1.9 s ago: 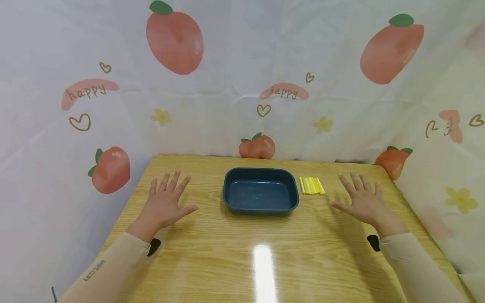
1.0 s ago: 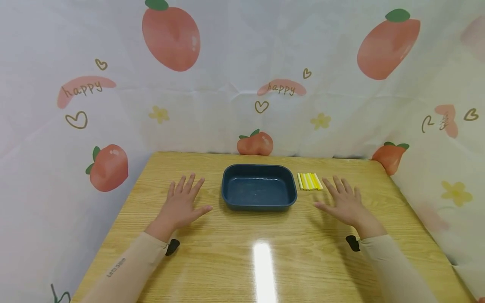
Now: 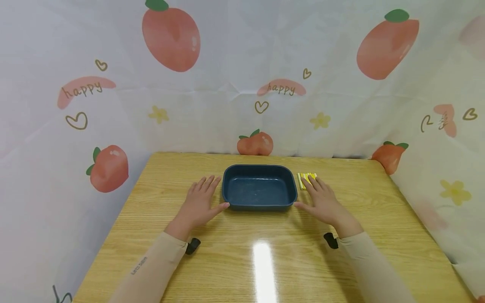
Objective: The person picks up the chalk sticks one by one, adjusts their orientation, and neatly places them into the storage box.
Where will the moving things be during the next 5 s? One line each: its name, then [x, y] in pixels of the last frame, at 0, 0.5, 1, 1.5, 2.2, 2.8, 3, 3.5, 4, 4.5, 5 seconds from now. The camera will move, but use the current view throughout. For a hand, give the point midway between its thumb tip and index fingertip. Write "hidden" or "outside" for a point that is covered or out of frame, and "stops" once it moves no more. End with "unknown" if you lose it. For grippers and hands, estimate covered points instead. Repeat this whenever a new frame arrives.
right hand: [297, 191] [291, 191] [287, 193] [287, 193] unknown

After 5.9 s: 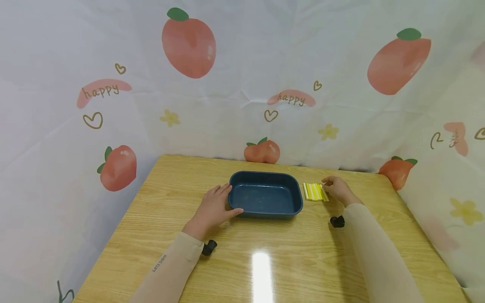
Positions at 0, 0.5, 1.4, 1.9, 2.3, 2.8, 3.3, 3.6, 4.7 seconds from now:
white chalk stick: [324, 193] [325, 193] [328, 196] [330, 192] [331, 186] [325, 179] [311, 175] [299, 171] [260, 175]
right hand: [322, 185] [321, 188] [324, 192] [326, 186] [327, 180] [321, 173] [306, 168] [294, 165] [256, 169]

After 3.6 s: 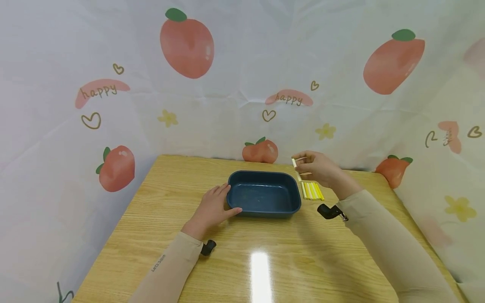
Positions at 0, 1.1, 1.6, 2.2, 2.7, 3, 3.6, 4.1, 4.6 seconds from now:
white chalk stick: [297, 170] [259, 174] [248, 185] [246, 192] [244, 197] [243, 197] [236, 198] stops
right hand: [292, 164] [254, 169] [245, 179] [242, 188] [239, 193] [239, 194] [241, 191] [245, 190] [253, 184]

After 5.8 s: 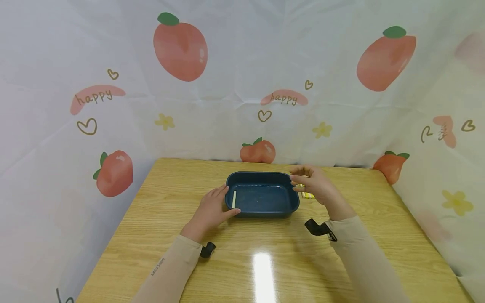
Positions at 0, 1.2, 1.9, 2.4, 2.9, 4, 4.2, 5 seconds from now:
yellow chalk stick: [318, 190] [318, 190] [318, 190] [318, 190] [319, 190] [323, 194] [323, 192] [321, 180]
right hand: [289, 175] [317, 175] [317, 179] [316, 184] [315, 185] [320, 188] [320, 185] [319, 171]

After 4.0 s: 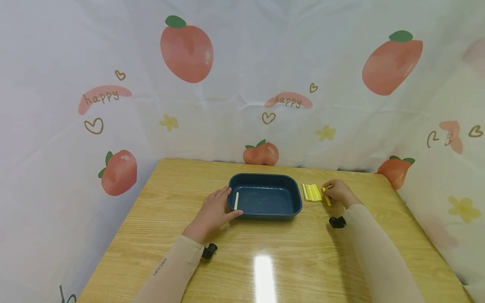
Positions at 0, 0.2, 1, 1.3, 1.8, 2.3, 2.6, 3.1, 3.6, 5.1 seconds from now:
yellow chalk stick: [327, 197] [327, 195] [325, 183] [321, 178] [314, 174] [302, 171] [293, 172] [278, 174] [264, 177] [247, 196]
right hand: [323, 191] [323, 189] [322, 174] [317, 169] [310, 165] [298, 163] [290, 163] [275, 165] [260, 169] [243, 190]

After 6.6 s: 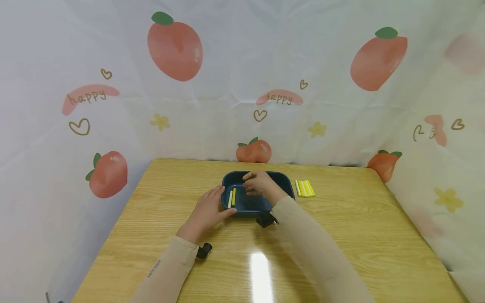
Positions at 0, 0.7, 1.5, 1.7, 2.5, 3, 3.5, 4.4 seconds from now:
right hand: [240, 182] [240, 179] [254, 181] [260, 181] [288, 179] [302, 180] [309, 176] [309, 177]

